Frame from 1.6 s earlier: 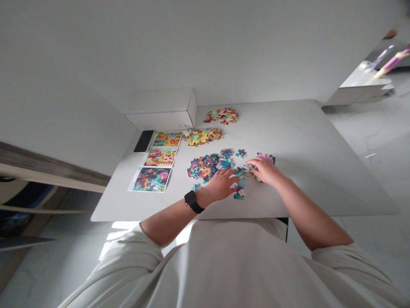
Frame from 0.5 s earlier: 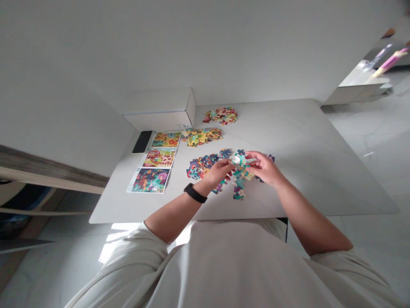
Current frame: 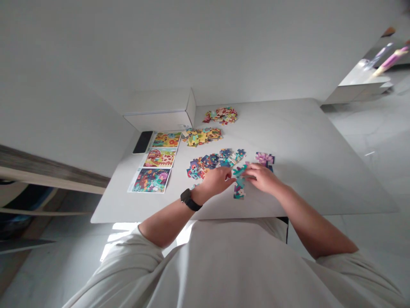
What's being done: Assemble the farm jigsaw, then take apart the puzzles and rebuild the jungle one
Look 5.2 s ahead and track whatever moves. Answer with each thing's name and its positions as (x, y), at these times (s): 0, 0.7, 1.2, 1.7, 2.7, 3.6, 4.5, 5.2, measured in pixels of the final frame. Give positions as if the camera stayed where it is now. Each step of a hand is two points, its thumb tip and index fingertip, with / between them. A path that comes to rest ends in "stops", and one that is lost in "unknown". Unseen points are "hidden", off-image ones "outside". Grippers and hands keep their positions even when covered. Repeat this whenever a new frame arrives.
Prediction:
pile of dark jungle puzzle pieces: (209, 164) (209, 164) (209, 164) (214, 170) (220, 170) (223, 171) (225, 173) (226, 175)
left hand: (235, 179)/(230, 178) (232, 196)/(229, 187) (227, 183)/(228, 180) (211, 194)/(208, 169) (205, 169)/(202, 155) (210, 163)/(211, 156) (215, 161)/(214, 156) (212, 165)/(211, 158)
right hand: (248, 177)/(241, 176) (242, 189)/(238, 183) (246, 178)/(245, 176) (253, 171)/(252, 157) (224, 158)/(221, 147) (221, 158)/(219, 152) (237, 159)/(234, 155) (237, 160)/(236, 156)

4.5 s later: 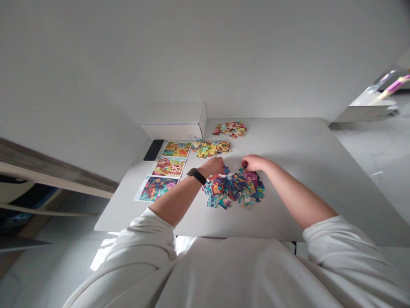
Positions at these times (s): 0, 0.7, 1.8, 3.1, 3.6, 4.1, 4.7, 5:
pile of dark jungle puzzle pieces: (233, 187) (235, 189) (233, 190) (258, 151) stops
left hand: (223, 174)/(222, 168) (220, 178)/(220, 171) (225, 209)/(226, 179) (250, 159)/(249, 143) (219, 168)/(221, 164) (205, 167)/(205, 166) (208, 172)/(208, 169) (208, 172)/(208, 170)
right hand: (246, 173)/(242, 169) (246, 175)/(244, 170) (242, 205)/(238, 181) (264, 155)/(261, 141) (275, 161)/(273, 155) (267, 165)/(267, 160) (240, 167)/(241, 161) (239, 167)/(240, 161)

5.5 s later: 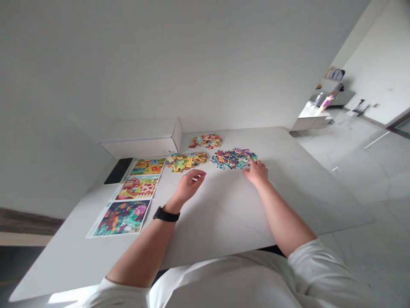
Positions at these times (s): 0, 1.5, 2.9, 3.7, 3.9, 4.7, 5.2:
light blue leaf corner puzzle piece: (251, 161) (215, 179) (212, 182) (202, 200) (201, 201) (201, 206) (201, 206)
left hand: (203, 178)/(205, 177) (201, 181)/(204, 178) (211, 186)/(205, 176) (196, 198)/(200, 191) (198, 198)/(196, 193) (194, 178)/(195, 179) (196, 179)/(199, 180)
right hand: (244, 169)/(248, 164) (222, 184)/(216, 182) (214, 180)/(219, 183) (217, 185)/(218, 189) (217, 186)/(218, 189) (228, 175)/(225, 174) (217, 164)/(215, 159)

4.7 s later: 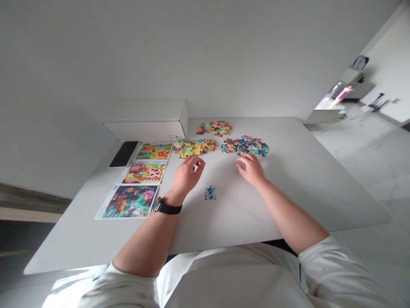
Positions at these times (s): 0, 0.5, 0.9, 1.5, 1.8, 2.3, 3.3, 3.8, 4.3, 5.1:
blue and maroon puzzle piece: hidden (225, 148) (222, 148) (229, 160) (223, 168) (224, 168) (223, 169) (224, 187) (222, 193) (221, 195)
left hand: (204, 165)/(204, 166) (206, 167)/(207, 167) (208, 169)/(210, 169) (219, 167)/(221, 172) (219, 169)/(216, 174) (222, 172)/(217, 177) (221, 174)/(216, 179) (211, 183)/(210, 181) (212, 191)/(209, 189) (213, 193)/(209, 189)
right hand: (238, 165)/(234, 163) (226, 153)/(224, 148) (221, 148)/(220, 149) (236, 157)/(233, 160) (227, 169)/(225, 166) (225, 170)/(225, 164) (228, 170)/(227, 164) (224, 186)/(222, 184) (224, 191)/(223, 189) (223, 194)/(220, 185)

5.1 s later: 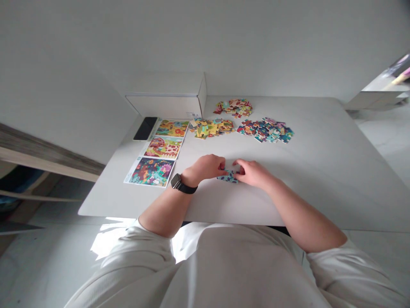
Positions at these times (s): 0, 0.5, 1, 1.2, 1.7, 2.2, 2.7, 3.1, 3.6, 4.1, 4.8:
light blue leaf corner puzzle piece: (222, 176) (227, 171) (230, 169) (233, 165) stops
blue and maroon puzzle piece: (233, 176) (238, 170) (241, 168) (244, 165) stops
teal and white puzzle piece: hidden hidden hidden hidden hidden hidden (277, 133) (274, 133) (281, 142) (277, 140) hidden
left hand: (225, 173)/(222, 170) (228, 170)/(222, 169) (228, 165)/(222, 165) (230, 159)/(226, 160) (231, 160)/(230, 160) (229, 159)/(230, 159) (227, 158)/(228, 158) (229, 158)/(230, 158) (230, 160)/(233, 159) (229, 161)/(232, 159) (232, 165)/(235, 162)
right hand: (235, 176)/(232, 167) (238, 170)/(239, 165) (236, 173)/(238, 169) (242, 162)/(243, 162) (277, 148)/(275, 148) (292, 152)/(293, 153) (272, 137)/(275, 132) (278, 136)/(277, 127) (282, 138)/(281, 133) (274, 143)/(272, 137) (264, 145)/(265, 139)

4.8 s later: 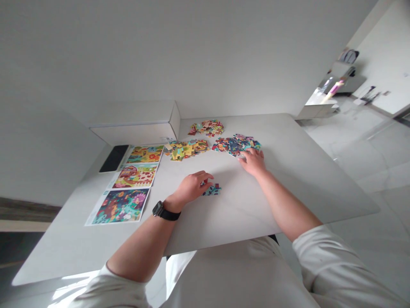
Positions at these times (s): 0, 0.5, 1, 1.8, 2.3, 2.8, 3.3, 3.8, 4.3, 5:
light blue leaf corner puzzle piece: (206, 191) (206, 191) (206, 191) (206, 191) (206, 191) (206, 191) (206, 191) (206, 191) (202, 187) (193, 193)
blue and maroon puzzle piece: (215, 189) (215, 189) (215, 189) (215, 189) (215, 189) (215, 189) (215, 189) (215, 189) (211, 185) (204, 190)
dark teal puzzle piece: (241, 155) (227, 157) stops
purple and teal puzzle piece: hidden hidden hidden hidden hidden (242, 158) (244, 159) (247, 156) (245, 155) (237, 181)
left hand: (211, 183)/(213, 180) (210, 183)/(213, 180) (211, 189)/(214, 187) (205, 183)/(207, 182) (203, 182)/(207, 181) (203, 181)/(207, 181) (204, 181)/(207, 181) (204, 181)/(207, 180) (209, 187)/(211, 184) (197, 190)/(199, 188)
right hand: (239, 159)/(239, 153) (232, 165)/(229, 157) (247, 156)/(246, 152) (236, 158)/(234, 154) (237, 158)/(238, 151) (238, 159)/(240, 156) (241, 160)/(241, 156) (243, 158)/(243, 157) (240, 155)/(243, 154) (237, 182)/(238, 178)

